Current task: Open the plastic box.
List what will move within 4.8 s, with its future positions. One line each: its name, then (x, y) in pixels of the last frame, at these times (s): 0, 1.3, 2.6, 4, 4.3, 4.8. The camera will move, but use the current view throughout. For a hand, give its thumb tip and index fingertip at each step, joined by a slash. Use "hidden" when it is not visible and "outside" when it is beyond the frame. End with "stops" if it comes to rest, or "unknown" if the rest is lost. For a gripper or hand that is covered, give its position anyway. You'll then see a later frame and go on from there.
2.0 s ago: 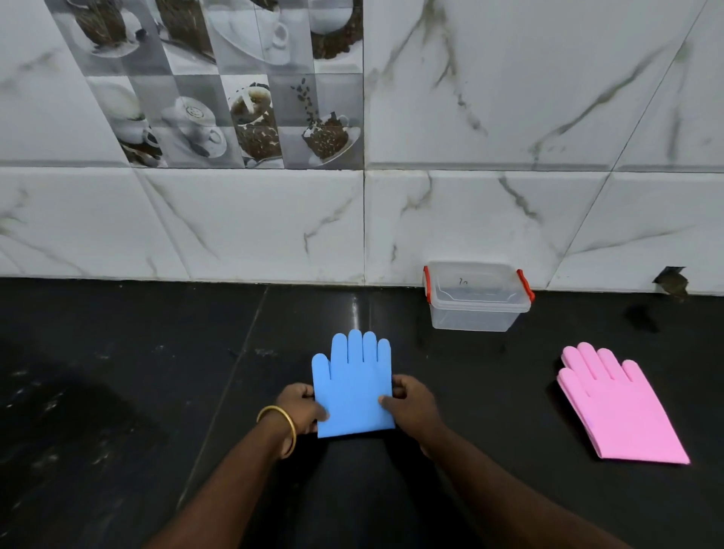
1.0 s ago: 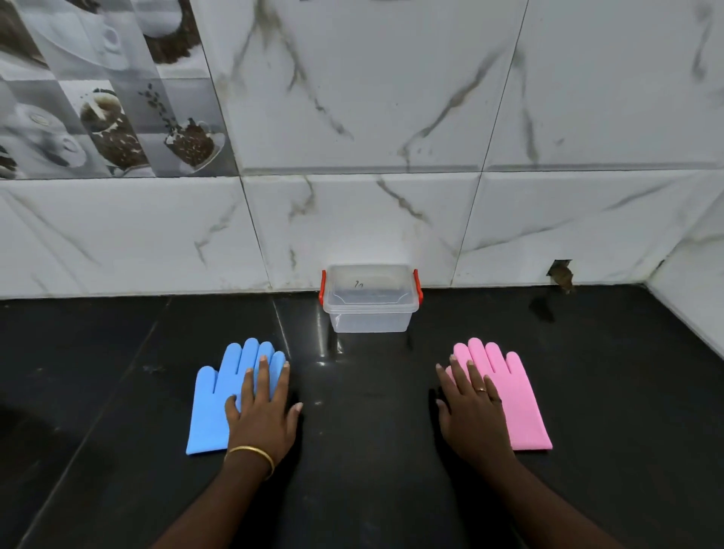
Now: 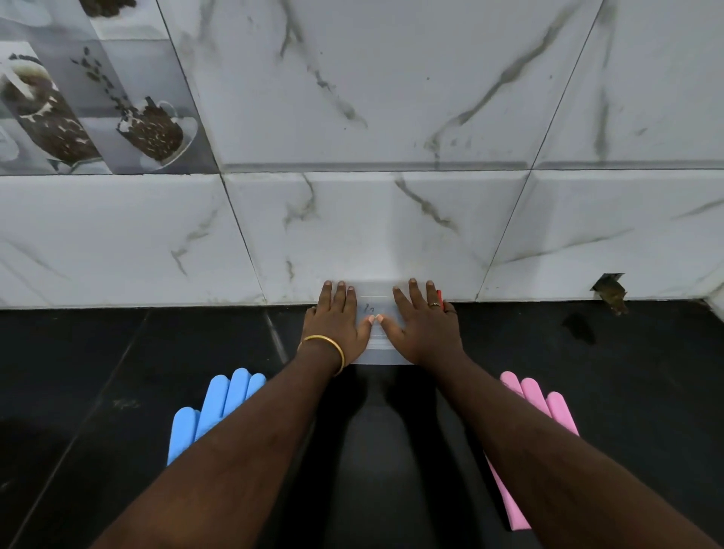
clear plastic box with red latches: (379, 337) (376, 448) (380, 449) (380, 446) (380, 448) (378, 456)
clear plastic lid: (379, 314) (376, 435) (378, 434) (371, 443) (371, 446) (372, 453)
left hand: (369, 315)/(348, 286) (416, 480)/(387, 399) (313, 445)/(306, 434) (308, 447)/(313, 437) (308, 449)/(313, 439) (301, 458)/(311, 446)
right hand: (383, 317)/(399, 286) (455, 428)/(447, 429) (350, 430)/(350, 391) (310, 506)/(300, 403) (308, 508)/(299, 404) (315, 496)/(311, 385)

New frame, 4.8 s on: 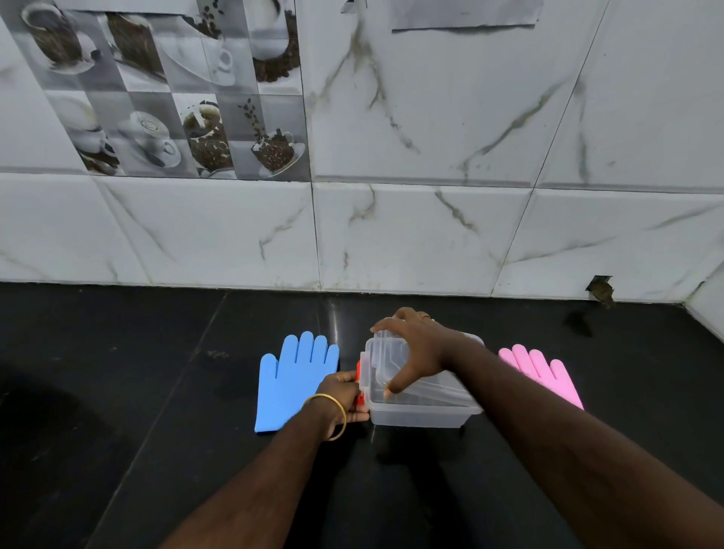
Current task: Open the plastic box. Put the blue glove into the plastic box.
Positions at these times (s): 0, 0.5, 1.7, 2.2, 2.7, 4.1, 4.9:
blue rubber glove: (294, 384) (294, 384) (294, 384) (294, 384) (294, 384) (289, 385) (283, 313)
clear plastic lid: (423, 368) (466, 276) (412, 320) (413, 330) (397, 334) stops
left hand: (365, 384)/(371, 378) (354, 321)/(348, 339) (365, 312)/(365, 333) (367, 315)/(364, 342) (359, 312)/(339, 283) (276, 396)/(261, 397) (290, 321)/(295, 320)
right hand: (385, 391)/(375, 329) (441, 281)/(464, 202) (449, 307)/(448, 320) (451, 312)/(454, 330) (428, 316)/(452, 277) (296, 404)/(310, 401) (304, 309)/(284, 322)

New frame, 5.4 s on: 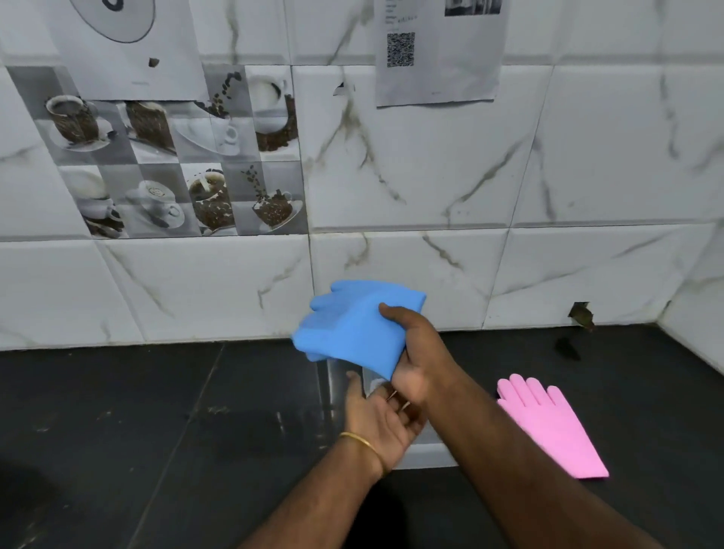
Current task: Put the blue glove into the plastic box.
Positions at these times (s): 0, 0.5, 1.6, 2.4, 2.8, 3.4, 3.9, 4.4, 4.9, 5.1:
blue rubber glove: (358, 325) (504, 344) (457, 385) (442, 394) (450, 403) (445, 409) (442, 416) (444, 428) (437, 431) (438, 433)
left hand: (356, 366)/(410, 371) (396, 341)/(416, 329) (368, 370)/(413, 373) (393, 375)/(419, 386) (418, 374)/(414, 375) (425, 431)/(421, 406) (421, 452)/(424, 421) (424, 436)/(427, 410) (415, 455)/(422, 414) (417, 451)/(422, 413)
right hand: (375, 311)/(365, 313) (449, 335)/(445, 330) (448, 402)/(437, 380) (444, 420)/(434, 406) (445, 419)/(433, 405) (444, 418)/(433, 399) (440, 433)/(428, 402) (438, 426)/(434, 406) (440, 436)/(431, 410) (436, 437)/(427, 412)

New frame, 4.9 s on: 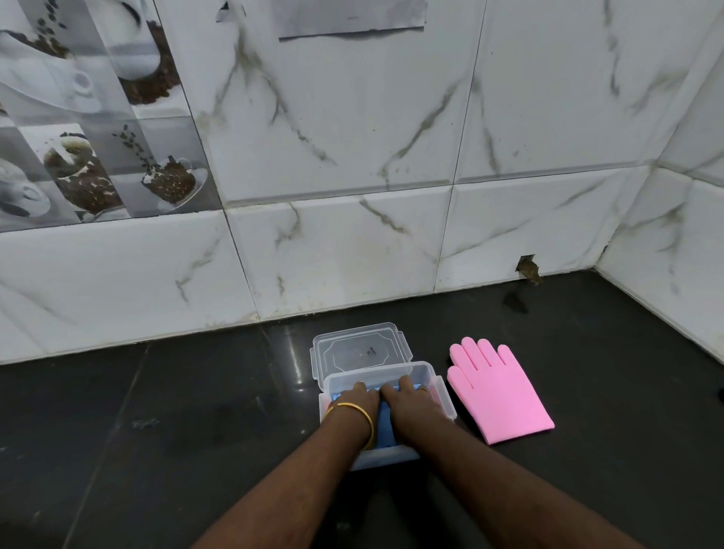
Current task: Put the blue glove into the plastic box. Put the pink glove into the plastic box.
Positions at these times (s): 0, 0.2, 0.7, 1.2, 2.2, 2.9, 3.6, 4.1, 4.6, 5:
blue rubber glove: (384, 421) (387, 424) (404, 464) stops
pink rubber glove: (499, 393) (499, 393) (499, 393) (497, 392) (517, 351) (451, 326) (377, 367) (382, 396) (375, 402) (381, 411)
left hand: (367, 441)/(373, 394) (368, 436)/(374, 393) (426, 389)/(413, 370) (505, 403)/(494, 387) (534, 366)/(520, 355) (469, 374)/(457, 386) (284, 358)/(362, 344) (337, 376)/(378, 371) (351, 394)/(372, 403) (377, 405)/(375, 388)
right hand: (392, 416)/(382, 389) (388, 418)/(379, 391) (430, 366)/(419, 365) (523, 389)/(540, 377) (532, 349)/(515, 353) (459, 316)/(455, 312) (412, 363)/(406, 357) (421, 395)/(420, 364) (407, 406)/(394, 385) (408, 402)/(395, 390)

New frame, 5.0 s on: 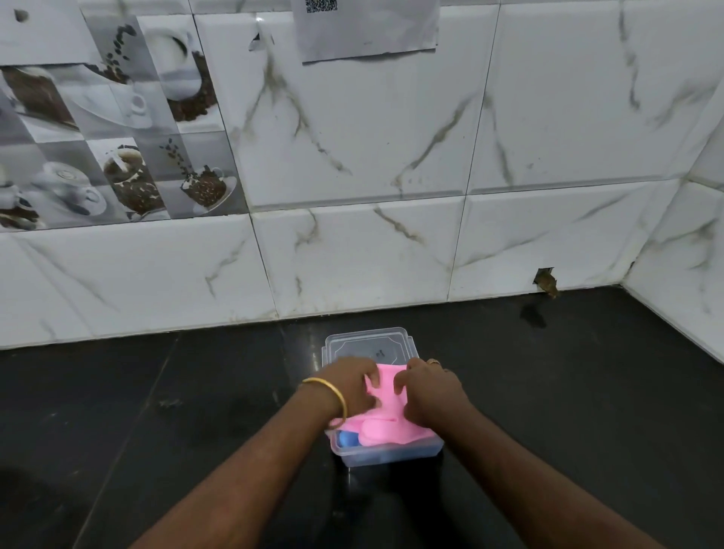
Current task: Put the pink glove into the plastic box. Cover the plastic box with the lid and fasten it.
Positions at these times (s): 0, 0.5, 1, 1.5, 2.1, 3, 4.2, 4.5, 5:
clear plastic lid: (368, 348) (368, 348) (368, 348) (368, 348) (368, 348) (370, 351) (383, 361) (388, 399) (391, 404)
left hand: (376, 400)/(376, 384) (377, 433)/(382, 399) (387, 432)/(380, 396) (379, 436)/(384, 382) (374, 442)/(376, 385) (337, 350)/(326, 360) (334, 365)/(322, 357) (340, 399)/(332, 393) (340, 411)/(335, 405)
right hand: (408, 402)/(397, 390) (405, 399)/(397, 394) (394, 403)/(391, 396) (409, 432)/(392, 386) (406, 423)/(387, 385) (406, 356)/(415, 358) (431, 348)/(441, 337) (437, 377)/(440, 371) (443, 385)/(439, 376)

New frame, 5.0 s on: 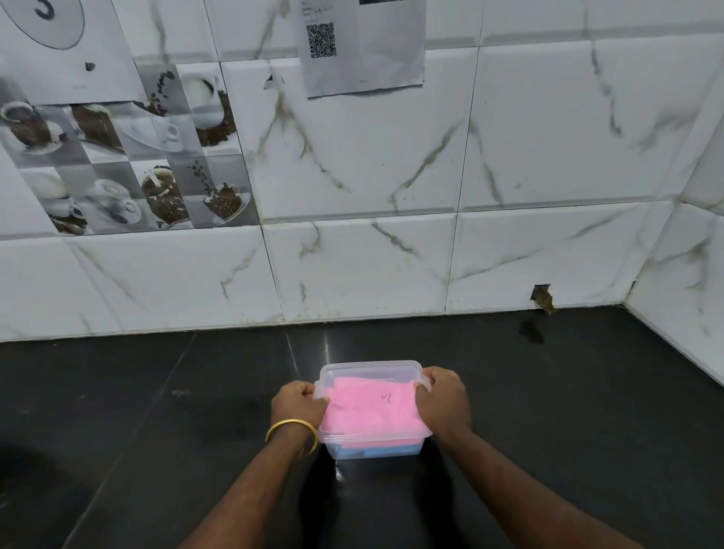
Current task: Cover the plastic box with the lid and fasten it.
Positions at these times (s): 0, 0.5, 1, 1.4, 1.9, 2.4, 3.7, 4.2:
clear plastic box with red latches: (374, 419) (374, 419) (374, 419) (374, 419) (374, 419) (315, 405) (328, 406) (328, 406)
clear plastic lid: (373, 400) (375, 401) (369, 402) (320, 394) (312, 390) stops
left hand: (326, 402)/(321, 397) (334, 396)/(316, 388) (359, 394)/(338, 362) (309, 385)/(298, 356) (284, 386)/(278, 400) (276, 383)/(269, 386) (324, 425)/(315, 371) (323, 425)/(314, 369)
right hand: (423, 385)/(422, 378) (414, 386)/(423, 367) (368, 392)/(379, 356) (322, 384)/(339, 351) (316, 382)/(332, 350) (316, 382)/(332, 349) (350, 379)/(359, 387) (359, 373)/(364, 391)

